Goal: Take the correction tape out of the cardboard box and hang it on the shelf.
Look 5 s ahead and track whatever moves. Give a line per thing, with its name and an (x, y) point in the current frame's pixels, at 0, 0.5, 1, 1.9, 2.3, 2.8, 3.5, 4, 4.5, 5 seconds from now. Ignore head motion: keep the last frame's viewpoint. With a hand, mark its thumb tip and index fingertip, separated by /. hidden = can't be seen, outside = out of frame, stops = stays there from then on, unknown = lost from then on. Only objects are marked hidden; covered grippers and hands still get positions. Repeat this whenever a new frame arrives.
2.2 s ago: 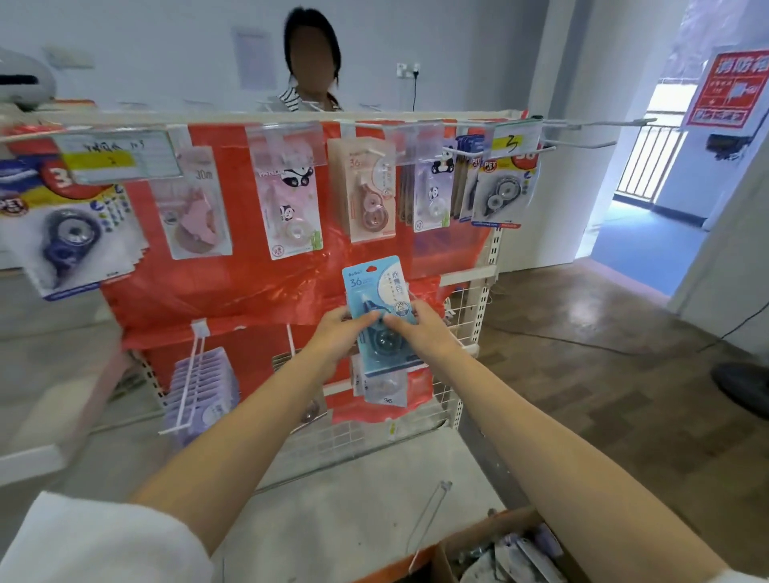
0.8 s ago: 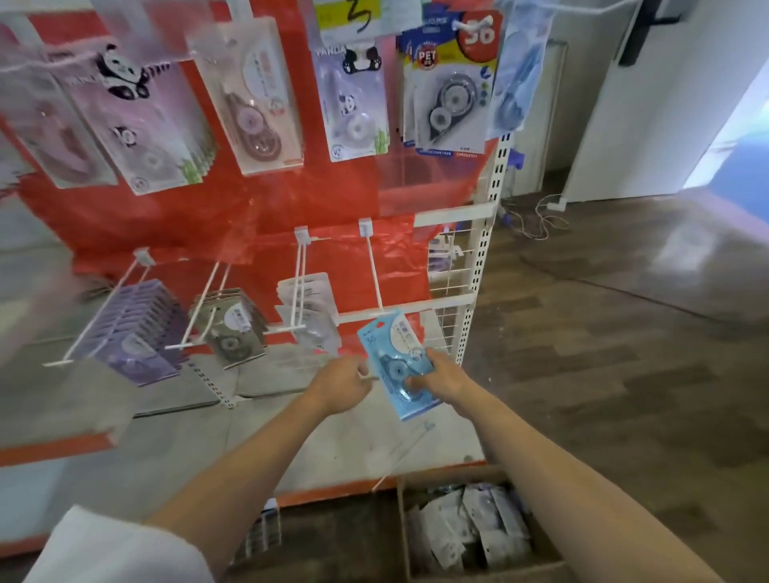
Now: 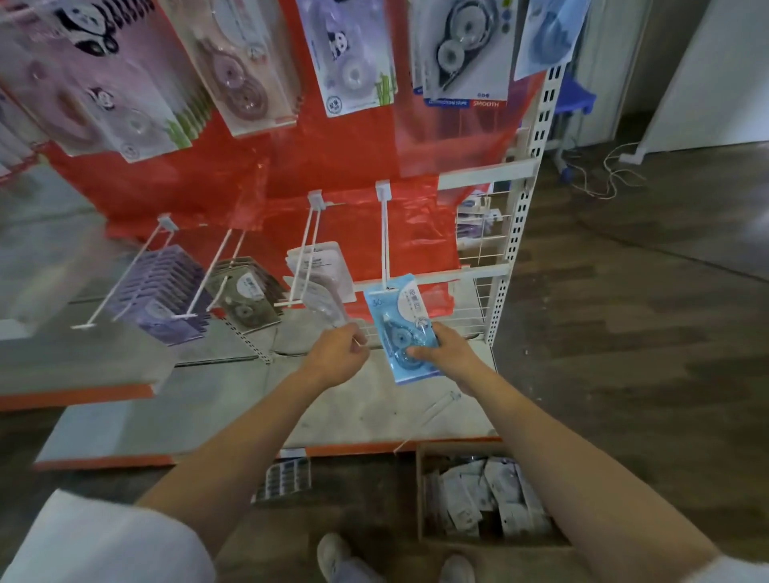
blue correction tape pack: (405, 329) (403, 278) (392, 251) stops
blue correction tape pack: hidden hidden hidden hidden hidden hidden (508, 490) (501, 458) (420, 393) (326, 354)
olive correction tape pack: hidden hidden hidden (466, 490) (466, 490) (458, 490) (493, 502) (493, 486) (445, 387) (340, 304)
left hand: (362, 345)/(362, 340) (367, 349)/(361, 344) (445, 376)/(443, 370) (461, 491)/(462, 493) (445, 496)/(444, 494) (446, 492)/(446, 491) (481, 487)/(487, 482) (477, 467)/(481, 451) (431, 376)/(432, 356) (324, 312)/(337, 306)
right hand: (405, 352)/(408, 333) (416, 297)/(429, 290) (513, 358)/(515, 348) (496, 517)/(501, 514) (481, 499)/(484, 497) (471, 511)/(473, 508) (518, 485)/(514, 491) (517, 454)/(516, 466) (470, 340)/(470, 361) (366, 313)/(400, 294)

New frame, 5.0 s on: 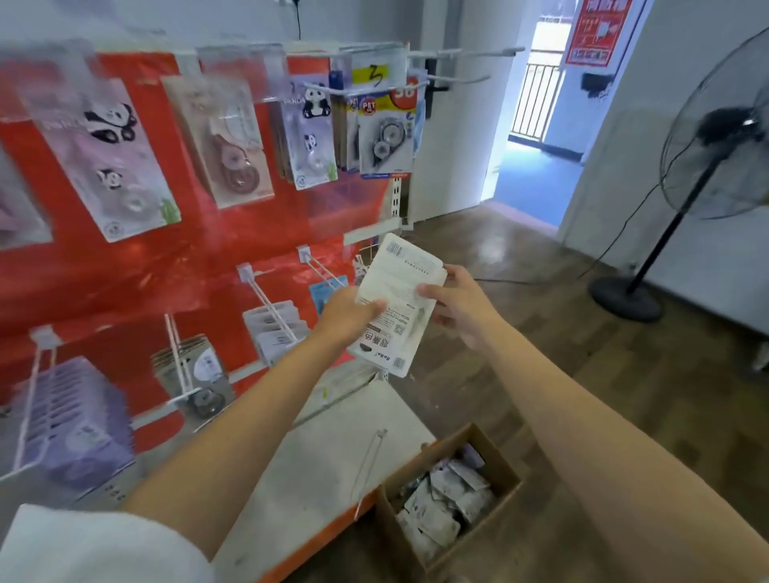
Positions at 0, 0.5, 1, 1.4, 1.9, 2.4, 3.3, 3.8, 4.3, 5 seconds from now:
blue correction tape pack: (387, 337) (343, 363) (341, 346) (344, 349) (335, 326) (312, 344) (309, 345) (300, 359) (301, 361) (307, 353)
olive correction tape pack: (398, 288) (354, 320) (334, 308) (342, 306) (392, 316) (371, 322) (369, 334) (343, 347) (331, 358) (252, 360)
left hand: (383, 301)/(381, 300) (335, 341)/(334, 297) (316, 312)/(257, 291) (331, 319)/(331, 301) (345, 320)/(340, 306) (309, 334)/(303, 315) (307, 348)/(310, 333) (298, 333)/(310, 339) (318, 354)/(292, 342) (297, 361)/(289, 357)
right hand: (415, 289)/(427, 273) (361, 325)/(360, 318) (349, 301)/(352, 296) (369, 317)/(373, 310) (392, 328)/(407, 327) (369, 334)/(373, 322) (369, 339)/(362, 338) (345, 353)/(340, 343) (320, 376)/(318, 354) (308, 364)/(327, 348)

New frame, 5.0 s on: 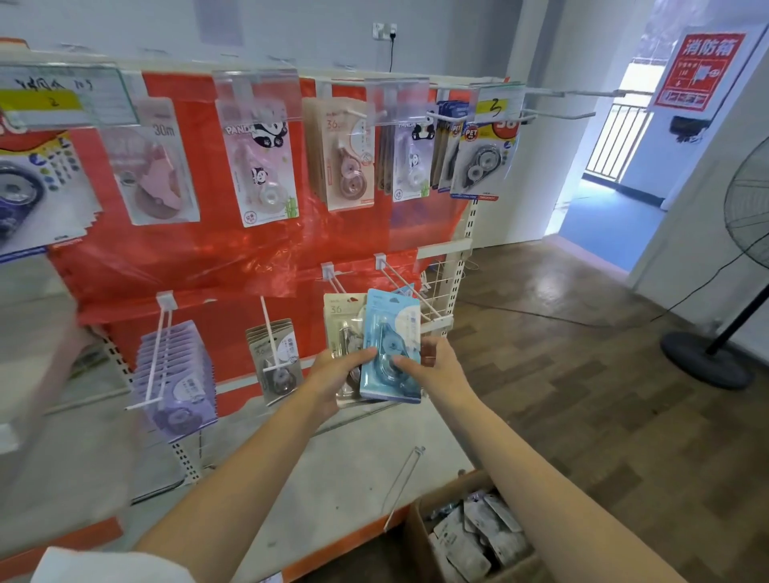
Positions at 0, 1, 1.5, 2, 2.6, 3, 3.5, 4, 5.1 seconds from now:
blue correction tape pack: (392, 346) (444, 358) (440, 350) (427, 329) (412, 326) stops
olive correction tape pack: (345, 344) (429, 344) (472, 325) (490, 310) (494, 307) (425, 322) (331, 385) (299, 377) (326, 360)
left hand: (383, 351)/(372, 348) (408, 368)/(397, 357) (423, 363)/(416, 356) (424, 361)/(420, 355) (428, 345)/(424, 340) (366, 356)/(357, 350) (300, 427)/(281, 421) (266, 439)/(258, 428) (413, 406)/(405, 399)
right hand: (391, 356)/(408, 346) (440, 374)/(446, 352) (446, 356)/(452, 354) (445, 338)/(446, 337) (450, 348)/(447, 360) (371, 370)/(372, 359) (318, 418)/(322, 409) (300, 399)/(307, 399) (438, 397)/(436, 387)

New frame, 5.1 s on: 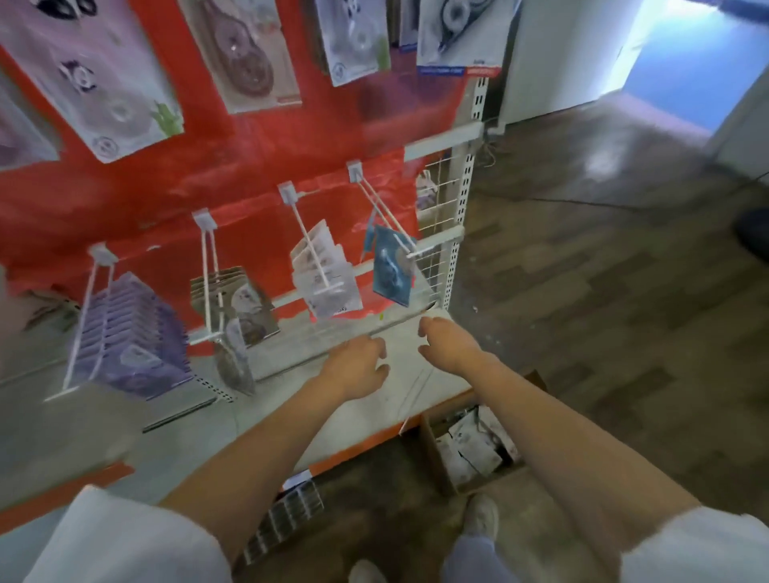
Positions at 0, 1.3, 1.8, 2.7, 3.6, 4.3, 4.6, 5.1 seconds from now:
olive correction tape pack: hidden hidden (472, 456) (510, 383) (400, 292) (265, 371) (244, 365) (326, 383)
pink correction tape pack: hidden hidden (455, 457) (500, 380) (426, 348) (299, 337) (241, 347) (253, 379)
left hand: (387, 361)/(381, 349) (472, 441)/(462, 437) (454, 448)/(447, 451) (512, 364)/(499, 372) (416, 346)/(398, 309) (305, 342)/(328, 333) (275, 364)/(281, 344) (269, 384)/(268, 364)
right hand: (421, 344)/(422, 331) (499, 440)/(499, 435) (484, 451)/(478, 447) (503, 377)/(512, 379) (415, 350)/(419, 328) (301, 317)/(301, 337) (287, 371)/(302, 350) (339, 373)/(350, 354)

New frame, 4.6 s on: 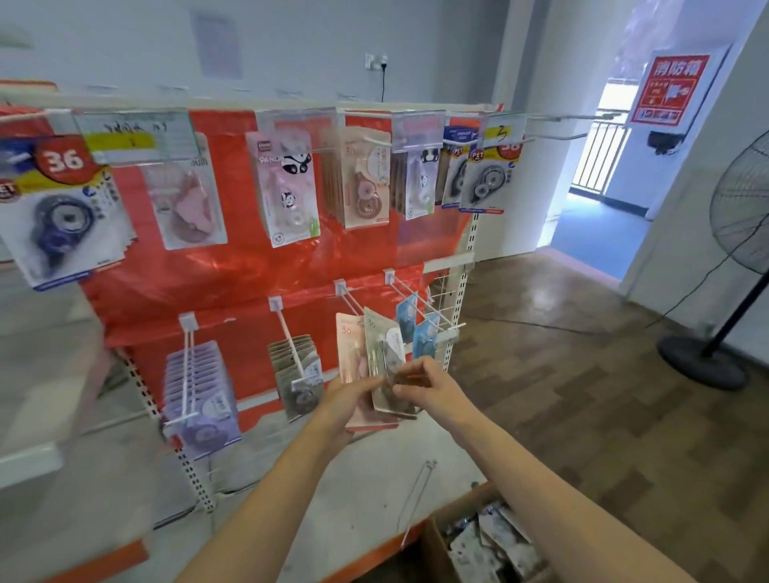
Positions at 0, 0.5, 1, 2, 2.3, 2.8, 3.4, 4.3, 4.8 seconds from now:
olive correction tape pack: (389, 364) (433, 385) (419, 393) (326, 414) (320, 415) (321, 395) (315, 394) (304, 392) (304, 392)
pink correction tape pack: (358, 370) (356, 401) (343, 398) (265, 416) (265, 417) (267, 417) (319, 356) (393, 204) (400, 196)
left hand: (384, 382)/(387, 369) (373, 402)/(366, 392) (355, 402)/(350, 393) (273, 414)/(270, 405) (276, 414)/(272, 405) (279, 416)/(274, 407) (328, 360)/(323, 354) (378, 246)/(365, 256) (380, 263)/(374, 258)
right hand: (391, 390)/(399, 376) (422, 398)/(425, 386) (412, 396)/(411, 392) (332, 429)/(335, 418) (327, 424)/(336, 422) (343, 413)/(348, 394) (375, 356)/(364, 349) (395, 225)/(414, 210) (410, 209)/(423, 207)

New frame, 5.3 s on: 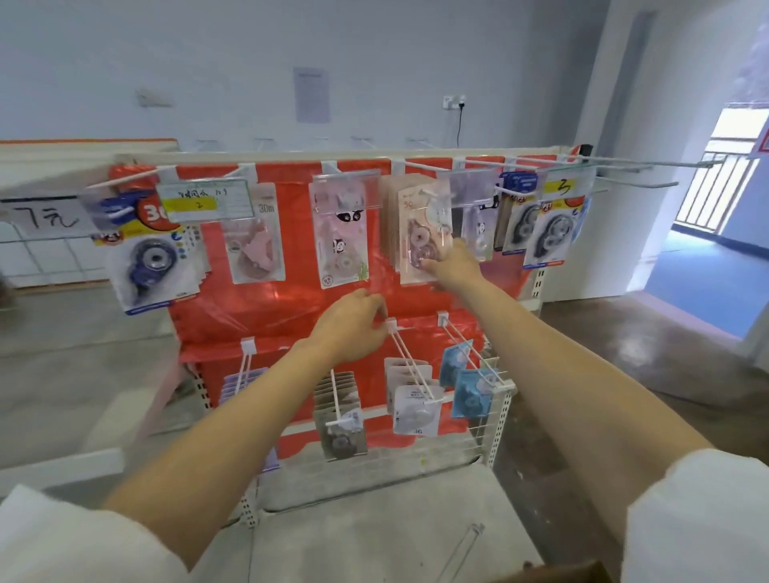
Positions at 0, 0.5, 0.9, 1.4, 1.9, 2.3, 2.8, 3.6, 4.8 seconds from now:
bunch of white-backed correction tape packs: hidden hidden hidden outside outside outside outside outside (571, 518)
left hand: (386, 318)/(383, 312) (390, 324)/(387, 321) (486, 359)/(485, 351) (574, 444)/(568, 434) (590, 538)/(583, 532) outside outside outside (603, 540)/(548, 468)
right hand: (419, 259)/(442, 248) (435, 278)/(443, 280) (516, 320)/(514, 311) (604, 430)/(598, 416) (632, 556)/(630, 551) outside outside outside (588, 503)/(588, 491)

